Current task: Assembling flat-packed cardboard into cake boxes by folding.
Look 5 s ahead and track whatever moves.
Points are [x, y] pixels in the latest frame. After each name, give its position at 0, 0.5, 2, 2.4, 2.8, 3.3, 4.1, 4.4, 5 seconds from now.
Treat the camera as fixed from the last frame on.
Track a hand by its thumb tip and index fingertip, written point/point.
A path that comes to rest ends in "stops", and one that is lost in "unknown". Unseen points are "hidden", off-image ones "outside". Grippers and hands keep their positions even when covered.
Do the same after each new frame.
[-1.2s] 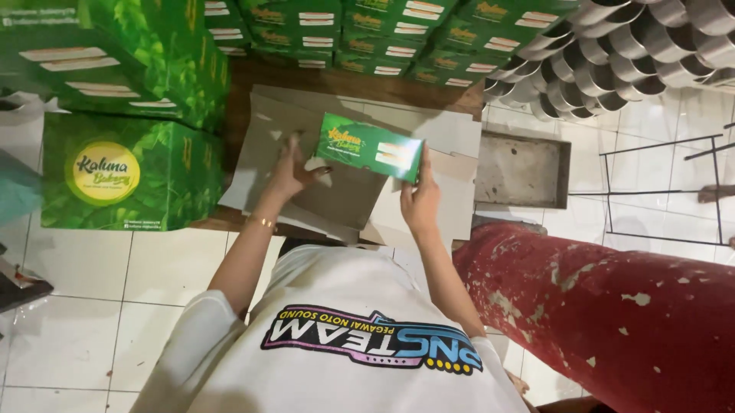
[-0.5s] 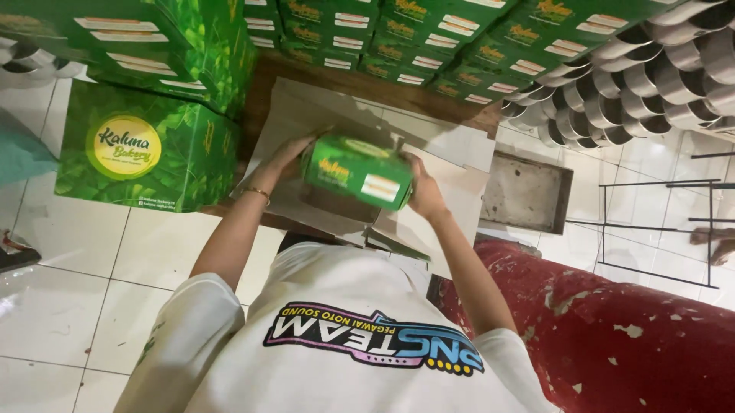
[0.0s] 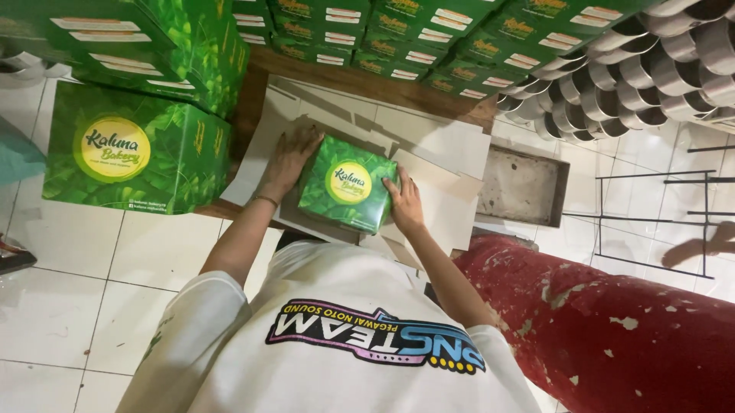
green Kaluna Bakery cake box: [347, 184] [349, 188] [39, 159] [20, 124] stops
unfolded cardboard box blank: [413, 195] [413, 195] [413, 195] [413, 195] [395, 191] [406, 185] [410, 198] [412, 197] [448, 201]
left hand: [304, 154]/[322, 133] [312, 184]/[308, 162] [39, 162]/[99, 116] [15, 159]/[3, 106] [206, 243]/[210, 233] [228, 223]/[221, 220] [284, 181]/[317, 190] [299, 189]/[307, 180] [285, 180]/[278, 175]
right hand: [394, 198]/[385, 177] [382, 212]/[395, 192] [220, 193]/[256, 140] [259, 168]/[284, 131] [300, 207]/[290, 192] [314, 209]/[306, 197] [311, 181]/[327, 167] [326, 188]/[321, 184] [466, 207]/[464, 202]

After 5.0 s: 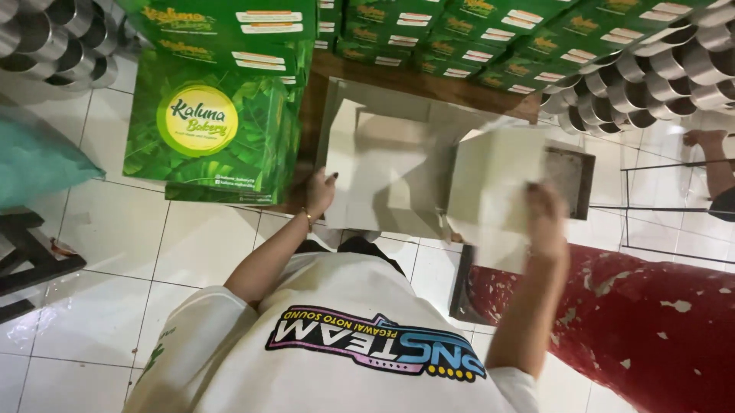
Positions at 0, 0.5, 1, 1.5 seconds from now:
unfolded cardboard box blank: [496, 189] [570, 211] [502, 194] [432, 178]
unfolded cardboard box blank: [385, 172] [385, 171] [404, 169] [404, 169]
left hand: [336, 174]/[328, 170] [315, 164]/[310, 160] [305, 158]/[278, 139] [347, 178]/[342, 177]
right hand: [530, 192]/[526, 187] [683, 229]/[676, 244] unknown

